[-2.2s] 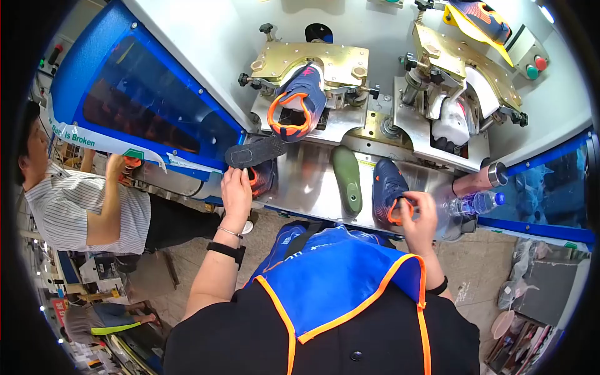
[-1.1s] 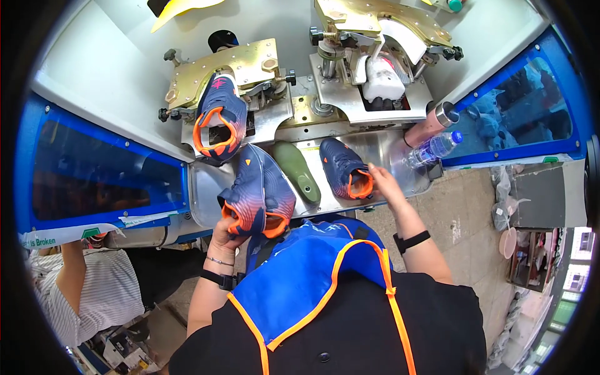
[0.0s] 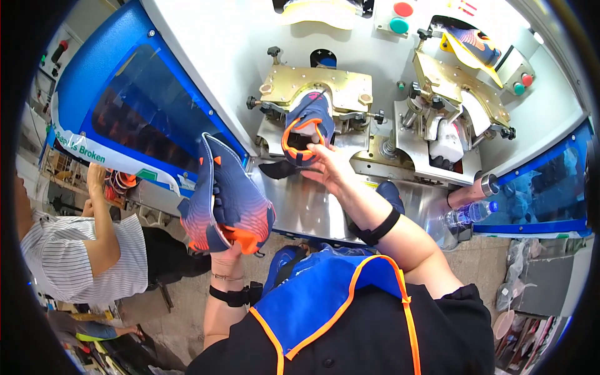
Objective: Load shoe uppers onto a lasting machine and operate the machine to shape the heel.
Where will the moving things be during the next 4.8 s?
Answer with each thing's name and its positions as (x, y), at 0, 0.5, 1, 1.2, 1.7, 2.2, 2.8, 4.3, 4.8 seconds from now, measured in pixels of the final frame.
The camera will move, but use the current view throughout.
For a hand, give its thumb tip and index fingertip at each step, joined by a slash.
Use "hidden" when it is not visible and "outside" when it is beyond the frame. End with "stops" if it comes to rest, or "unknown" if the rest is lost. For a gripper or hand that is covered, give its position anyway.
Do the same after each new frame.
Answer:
stack of navy and orange shoe uppers: (225, 199) (277, 146) (278, 145) (277, 147) (258, 195) (267, 187) stops
navy and orange shoe upper: (473, 42) (473, 42) (473, 42) (473, 42) (473, 42) (481, 51) (457, 158) (455, 149) (449, 148)
left hand: (200, 213)/(224, 188) (246, 151)/(275, 135) (247, 150)/(276, 134) (249, 148)/(277, 135) (234, 197)/(248, 187) (245, 191)/(251, 189) (313, 217)/(308, 228) (437, 158)/(434, 173) (440, 161)/(431, 172)
right hand: (311, 143)/(310, 143) (324, 152)/(318, 152) (341, 214)/(355, 209) (335, 221)/(352, 205) (465, 105)/(468, 101) (484, 65)/(492, 66) (447, 184)/(464, 184) (457, 172)/(468, 163) (445, 155)/(443, 142)

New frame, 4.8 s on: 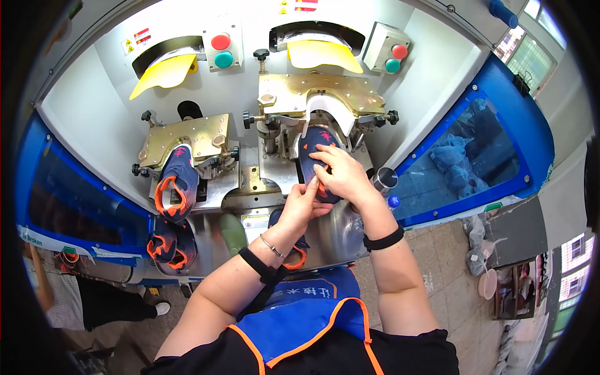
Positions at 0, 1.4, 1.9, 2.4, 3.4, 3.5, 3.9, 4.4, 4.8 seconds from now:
left hand: (314, 176)/(314, 188) (314, 184)/(309, 191) (310, 188)/(307, 191) (296, 176)/(299, 183) (172, 270)/(170, 268) (161, 261)/(156, 259) (171, 255)/(161, 248) (198, 221)/(184, 210) (200, 207)/(190, 208)
right hand: (318, 168)/(315, 155) (314, 170)/(313, 154) (317, 171)/(317, 154) (299, 170)/(305, 150) (317, 169)/(319, 150) (318, 169)/(319, 150) (298, 192)/(298, 170) (244, 273)/(254, 273) (251, 291)/(252, 290)

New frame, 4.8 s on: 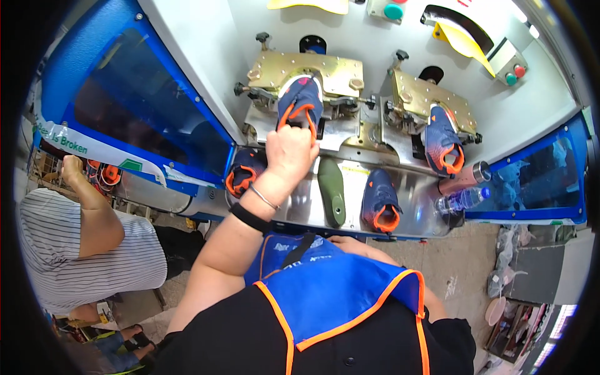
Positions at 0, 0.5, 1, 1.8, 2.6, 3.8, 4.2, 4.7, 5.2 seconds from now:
navy shoe upper with loose strap: (300, 106) (301, 106) (333, 129) (205, 367) outside hidden hidden outside hidden
green shoe last: (331, 191) (331, 191) hidden hidden outside outside hidden outside hidden
left hand: (316, 145)/(305, 143) (307, 156)/(301, 137) (333, 180)/(332, 176) (230, 346)/(230, 348) outside outside unknown
right hand: (326, 245)/(323, 245) (328, 239)/(329, 241) (304, 181)/(298, 180) (267, 244)/(258, 257) outside outside unknown

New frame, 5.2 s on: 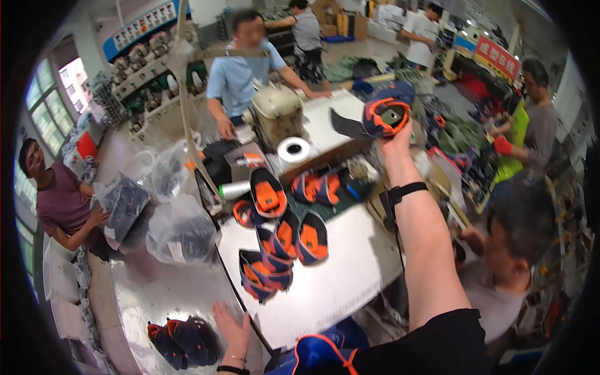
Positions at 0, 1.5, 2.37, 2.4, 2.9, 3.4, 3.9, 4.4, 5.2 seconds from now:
navy shoe upper with loose strap: (387, 110) (338, 115) hidden hidden hidden hidden hidden hidden hidden
green shoe last: (391, 115) (345, 121) hidden hidden hidden hidden hidden hidden hidden
left hand: (249, 317)/(225, 304) (252, 326)/(224, 314) outside outside unknown
right hand: (408, 111)/(395, 101) (342, 161)/(335, 161) outside outside unknown

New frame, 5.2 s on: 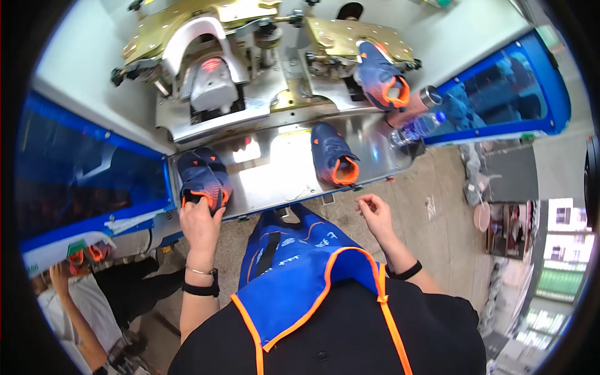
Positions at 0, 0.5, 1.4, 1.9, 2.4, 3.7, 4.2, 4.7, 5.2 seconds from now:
stack of navy and orange shoe uppers: (204, 178) (225, 183) (291, 153) (275, 157) (292, 133) (419, 346) outside outside outside
navy and orange shoe upper: (334, 155) (334, 155) (334, 155) hidden hidden outside outside outside outside
navy and orange shoe upper: (382, 76) (382, 76) (397, 78) (346, 144) (356, 145) outside outside outside outside
left hand: (220, 212)/(208, 207) (238, 218)/(227, 214) (305, 188)/(292, 189) (282, 191)/(272, 186) (342, 155)/(344, 150) (427, 344)/(422, 343) (434, 374)/(430, 374) outside outside
right hand: (360, 202)/(357, 201) (393, 154)/(389, 152) (391, 120)/(399, 105) (339, 193)/(340, 187) (339, 175)/(344, 172) outside outside outside outside

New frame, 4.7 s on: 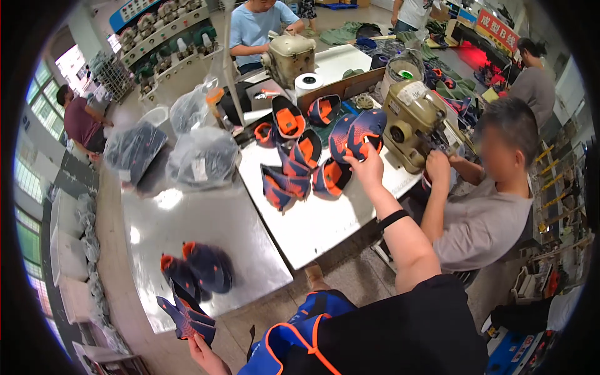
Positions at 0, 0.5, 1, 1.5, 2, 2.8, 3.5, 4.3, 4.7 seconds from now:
stack of navy and orange shoe uppers: (187, 315) (233, 176) (364, 88) (330, 47) hidden hidden hidden hidden hidden
navy and orange shoe upper: (367, 131) (334, 126) (334, 126) (334, 126) hidden hidden hidden hidden hidden
stack of navy and orange shoe uppers: (178, 275) (178, 275) (178, 275) hidden hidden (193, 272) (241, 332) outside outside
stack of navy and orange shoe uppers: (208, 266) (208, 266) (208, 266) (208, 266) (208, 266) (204, 264) (294, 330) outside outside
left hand: (196, 334)/(194, 325) (234, 220)/(231, 208) (263, 181)/(262, 164) (212, 226)/(204, 222) (172, 254)/(172, 255) (190, 271)/(194, 271) (232, 327)/(249, 312) outside outside
right hand: (347, 158)/(361, 146) (314, 152)/(317, 137) (359, 92)/(366, 91) (346, 54)/(343, 57) (265, 214)/(265, 217) (205, 260)/(213, 256) (296, 327)/(309, 318) outside unknown

